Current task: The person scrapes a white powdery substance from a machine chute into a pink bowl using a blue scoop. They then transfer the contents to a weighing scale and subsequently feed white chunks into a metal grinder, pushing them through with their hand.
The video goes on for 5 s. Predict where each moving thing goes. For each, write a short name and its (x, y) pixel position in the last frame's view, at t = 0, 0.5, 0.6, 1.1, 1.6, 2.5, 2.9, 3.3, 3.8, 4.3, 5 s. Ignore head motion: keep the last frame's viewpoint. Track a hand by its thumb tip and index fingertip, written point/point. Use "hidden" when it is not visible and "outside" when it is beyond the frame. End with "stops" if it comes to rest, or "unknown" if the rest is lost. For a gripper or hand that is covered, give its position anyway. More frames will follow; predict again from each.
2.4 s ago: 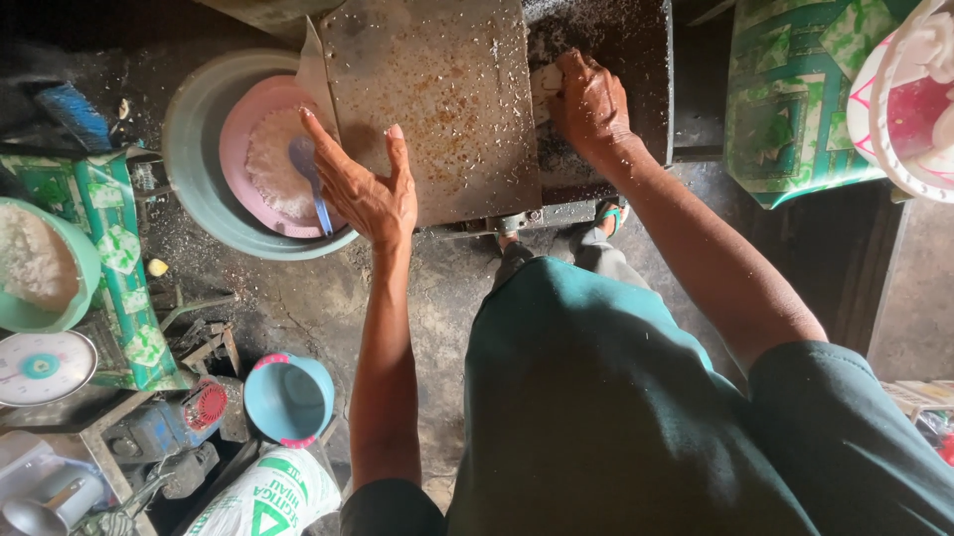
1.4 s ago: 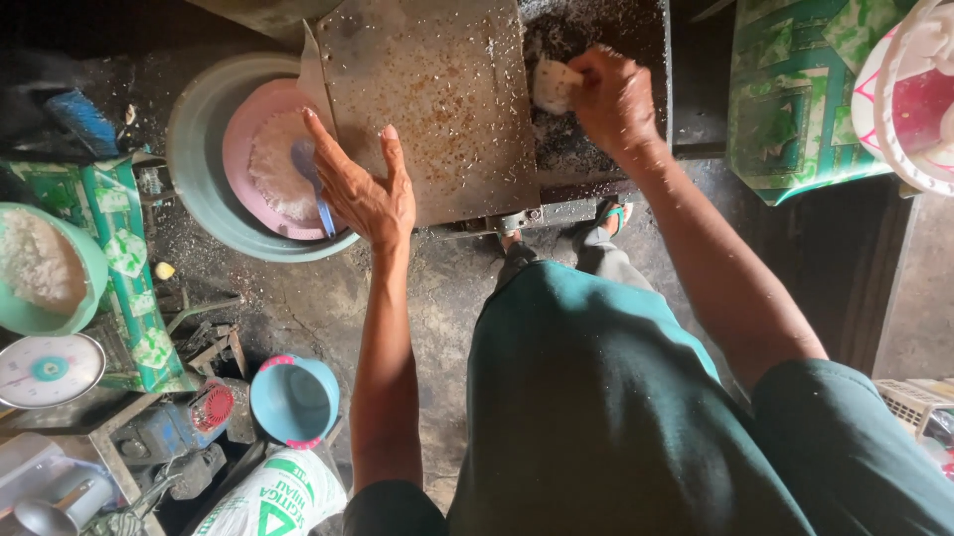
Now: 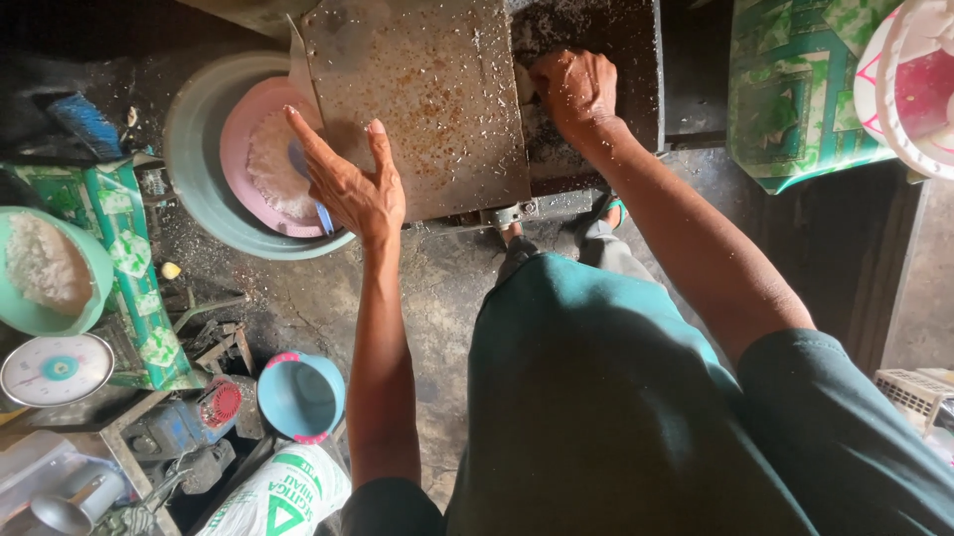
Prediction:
white coconut chunk: hidden hidden hidden hidden outside (544, 72) (536, 67) (526, 63) (572, 69) (543, 126) (534, 60)
left hand: (374, 123)/(286, 114) (371, 124)/(291, 117) (375, 121)/(300, 118) (382, 120)/(327, 113) (401, 114)/(345, 108) (387, 131)/(316, 120) stops
right hand: (551, 72)/(535, 94) (547, 75)/(539, 90) (545, 74)/(549, 86) (926, 72)/(938, 23) outside (578, 68)/(551, 47) (573, 62)/(552, 74) (550, 57)/(529, 38) (595, 67)/(571, 43) (564, 123)/(540, 109) (567, 48)/(540, 53)

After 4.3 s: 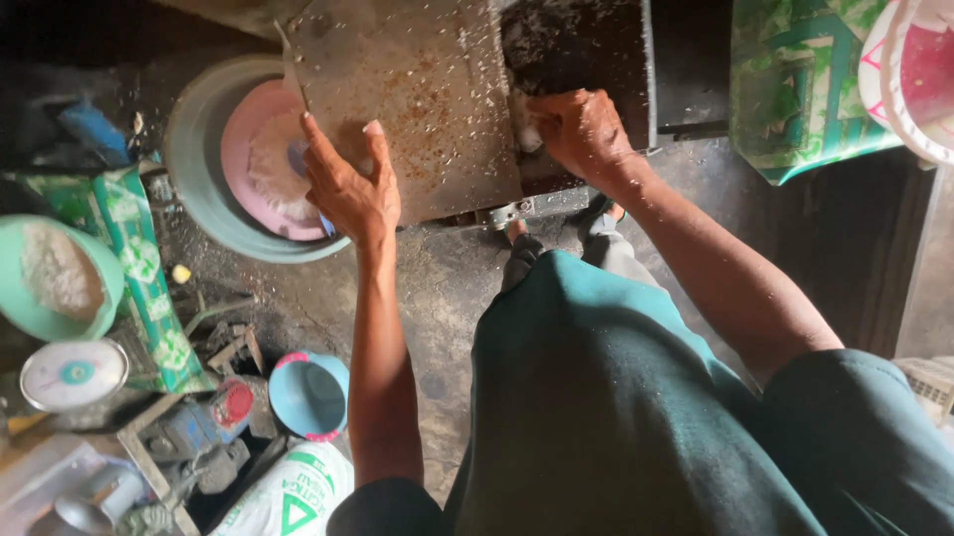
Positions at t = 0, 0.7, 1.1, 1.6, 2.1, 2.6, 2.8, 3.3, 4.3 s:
white coconut chunk: (526, 121) (513, 54) (518, 90) (514, 87) (516, 89) (516, 86) (516, 86) (514, 80) (509, 78)
right hand: (547, 117)/(523, 103) (546, 41)/(520, 47) (542, 72)/(515, 75) (532, 72)/(512, 77) (538, 79)/(538, 84) (541, 67)/(543, 88) (543, 71)/(549, 91) (543, 64)/(540, 94) (529, 43)/(526, 62)

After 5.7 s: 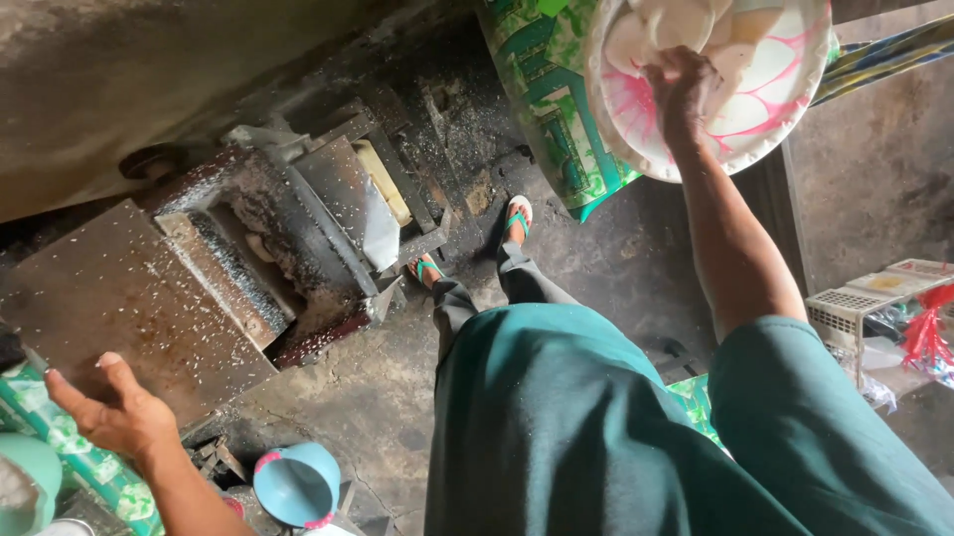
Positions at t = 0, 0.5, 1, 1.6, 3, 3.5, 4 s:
rounded coconut chunk: (678, 30) (625, 68) (254, 261) (237, 233) (246, 254) (252, 252) (242, 260)
left hand: (104, 357)/(49, 370) (91, 367)/(34, 379) stops
right hand: (646, 63)/(656, 55) (649, 66)/(648, 66) (270, 258)/(229, 234) (248, 225)/(220, 204) (269, 237)/(237, 226) (268, 236)/(258, 239) (271, 248)/(259, 256)

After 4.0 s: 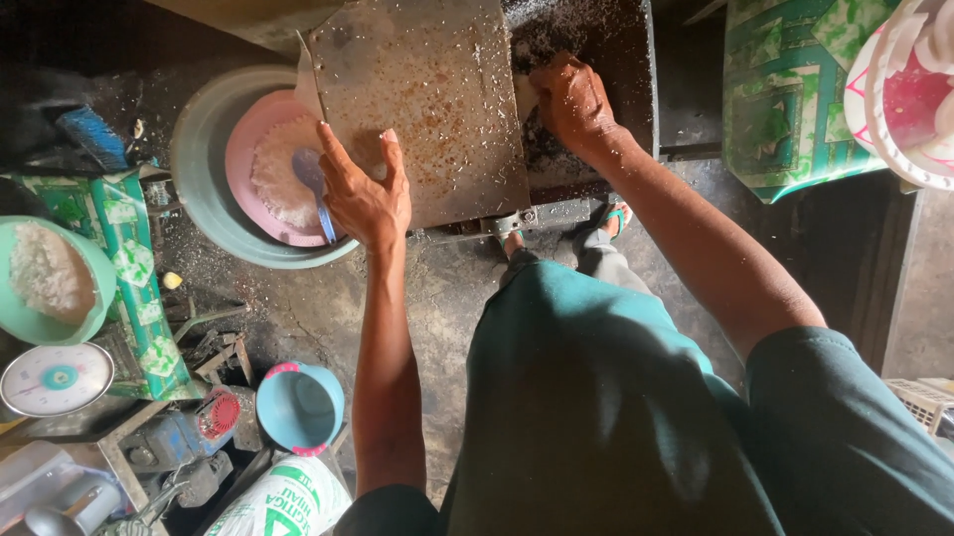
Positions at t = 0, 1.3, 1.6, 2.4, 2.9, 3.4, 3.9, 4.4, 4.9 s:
coconut chunk with dark spots: hidden hidden hidden hidden outside outside outside (623, 69) (530, 69)
left hand: (386, 133)/(315, 124) (383, 131)/(313, 123) (384, 133)/(314, 123) (388, 135)/(319, 125) (394, 134)/(334, 123) (392, 128)/(348, 115) (395, 124)/(344, 119) (380, 133)/(314, 132) (380, 134)/(314, 130)

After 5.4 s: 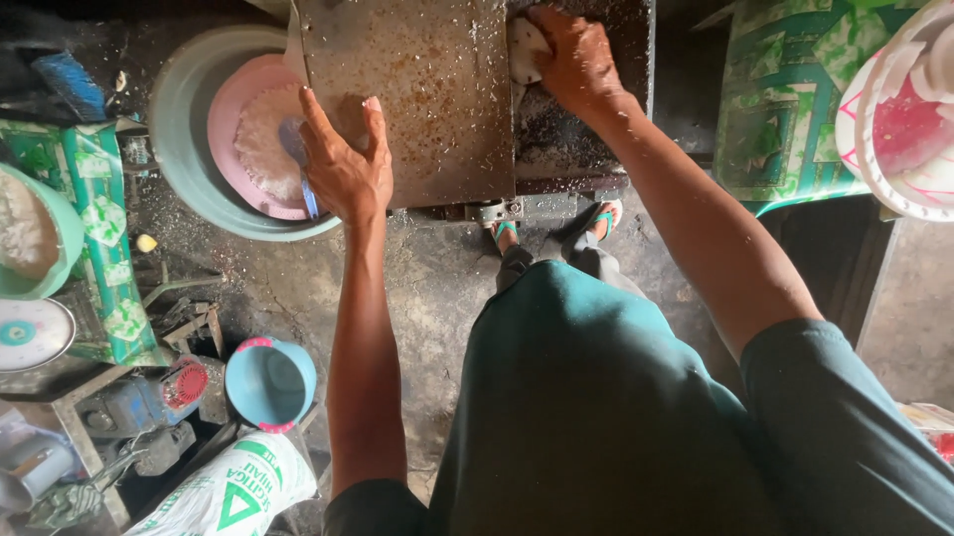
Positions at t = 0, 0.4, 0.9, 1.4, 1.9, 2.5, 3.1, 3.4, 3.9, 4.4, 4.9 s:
coconut chunk with dark spots: (526, 51) (538, 81) (525, 80) (530, 115) (550, 34) (513, 46) (528, 86) (524, 88) (521, 84) (523, 86) hidden
right hand: (550, 50)/(534, 42) (567, 73)/(545, 55) (546, 75)/(526, 61) (555, 106)/(536, 102) (575, 23)/(566, 9) (546, 25)/(540, 44) (566, 71)/(554, 71) (550, 81)/(550, 88) (537, 69)/(549, 85) (556, 63)/(546, 88) (547, 43)/(537, 62)

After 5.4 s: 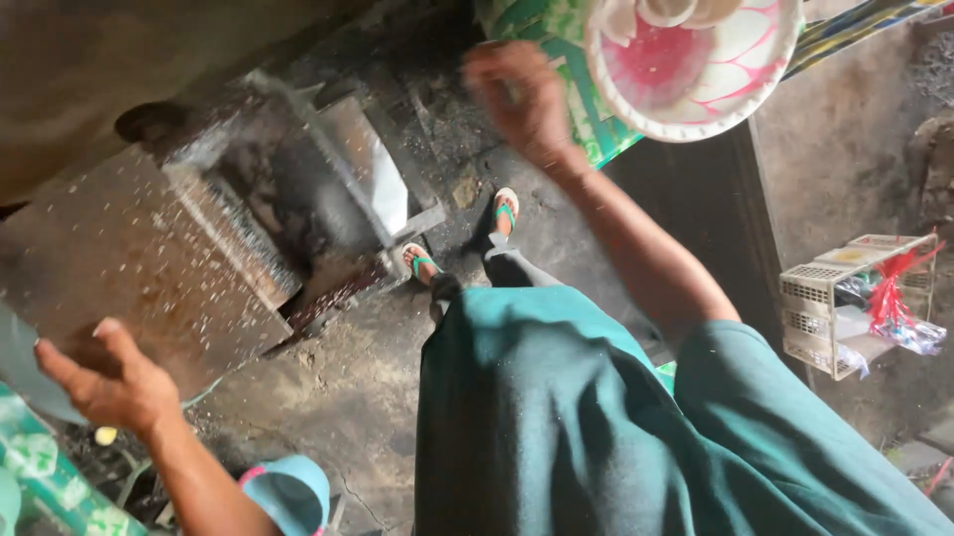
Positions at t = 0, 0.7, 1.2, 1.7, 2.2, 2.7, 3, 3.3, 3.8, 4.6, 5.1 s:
long curved coconut chunk: hidden outside (425, 154) (236, 205) (253, 194) (258, 200) (247, 202) (281, 229) (265, 232) (256, 209) (267, 218)
left hand: (103, 324)/(39, 342) (100, 319)/(37, 332) (91, 329)/(30, 345) (91, 337)/(23, 358) stops
right hand: (473, 75)/(469, 75) (666, 16)/(669, 1) (488, 152)/(479, 118) (293, 196)/(237, 189) (291, 174)/(245, 171) (273, 183)/(244, 181) (254, 178)/(228, 185) (291, 209)/(265, 210) (283, 218)/(253, 217) (265, 191)/(238, 189) (271, 198)/(244, 200)

